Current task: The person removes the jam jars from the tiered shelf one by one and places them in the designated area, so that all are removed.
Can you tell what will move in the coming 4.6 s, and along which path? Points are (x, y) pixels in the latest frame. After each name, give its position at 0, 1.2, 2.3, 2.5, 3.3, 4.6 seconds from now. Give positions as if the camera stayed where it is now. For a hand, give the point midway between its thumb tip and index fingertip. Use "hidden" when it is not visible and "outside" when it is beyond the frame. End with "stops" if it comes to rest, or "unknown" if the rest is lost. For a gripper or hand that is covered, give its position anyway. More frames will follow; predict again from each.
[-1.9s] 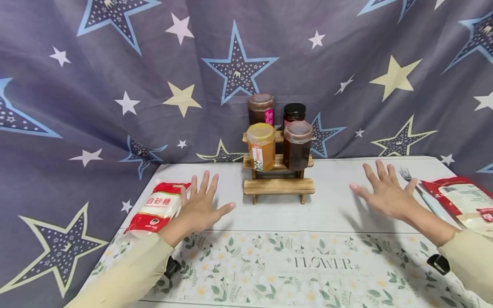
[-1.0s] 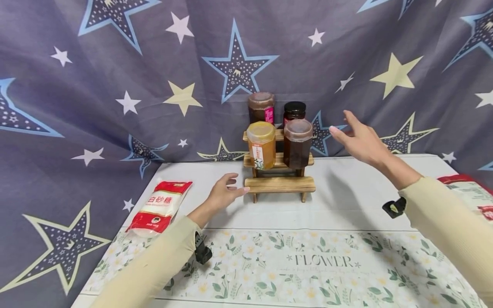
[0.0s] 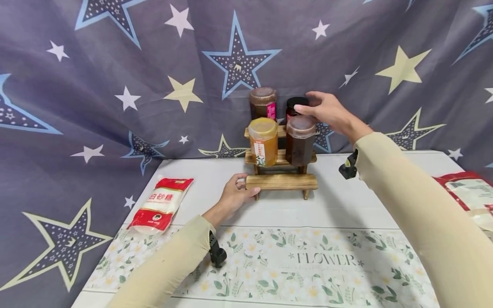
small black-lidded jar with pink label: (297, 109) (332, 107) (356, 170) (355, 174) (357, 174) (347, 175)
right hand: (296, 101) (322, 99) (351, 159) (350, 162) (351, 162) (274, 91)

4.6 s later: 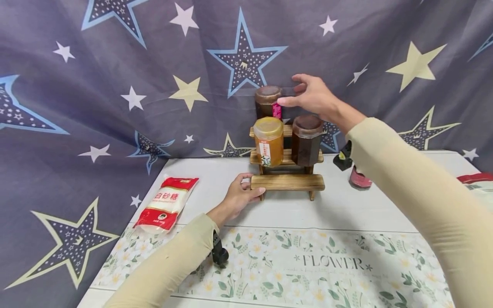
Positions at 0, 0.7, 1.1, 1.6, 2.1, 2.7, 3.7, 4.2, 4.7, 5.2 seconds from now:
tall dark jam jar with magenta label: (268, 104) (268, 106) (269, 105) (271, 96) (294, 83) (336, 78) (412, 131) (409, 155) (403, 167) (402, 169)
right hand: (280, 89) (261, 100) (261, 98) (266, 82) (288, 65) (329, 63) (407, 117) (411, 139) (404, 151) (403, 154)

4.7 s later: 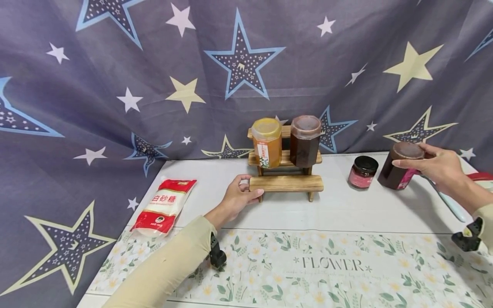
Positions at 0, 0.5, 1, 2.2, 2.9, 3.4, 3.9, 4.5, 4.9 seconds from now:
plain dark brown jam jar: (305, 141) (305, 141) (305, 141) (305, 141) (305, 141) (306, 141) (333, 143) (364, 165) (371, 183)
right hand: (401, 151) (400, 153) (401, 146) (318, 125) (297, 129) (297, 131) (324, 133) (355, 155) (364, 170)

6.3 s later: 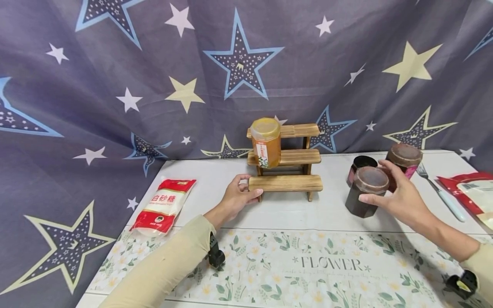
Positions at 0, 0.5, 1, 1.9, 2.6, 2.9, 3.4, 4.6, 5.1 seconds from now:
yellow jam jar: (266, 142) (266, 142) (266, 142) (266, 142) (266, 142) (269, 141) (298, 135) (440, 157) (432, 184)
right hand: (365, 176) (358, 147) (305, 141) (257, 130) (256, 132) (259, 130) (288, 123) (439, 138) (432, 168)

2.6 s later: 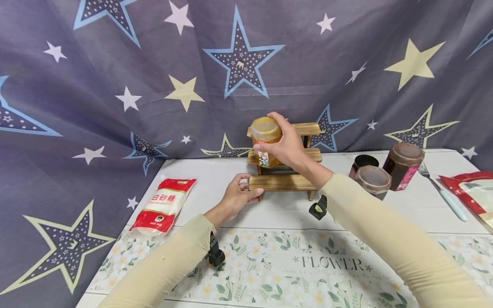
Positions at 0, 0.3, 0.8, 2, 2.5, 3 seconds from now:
yellow jam jar: (267, 141) (270, 141) (299, 134) (442, 156) (434, 183) hidden
right hand: (256, 131) (259, 129) (289, 121) (442, 137) (434, 167) unknown

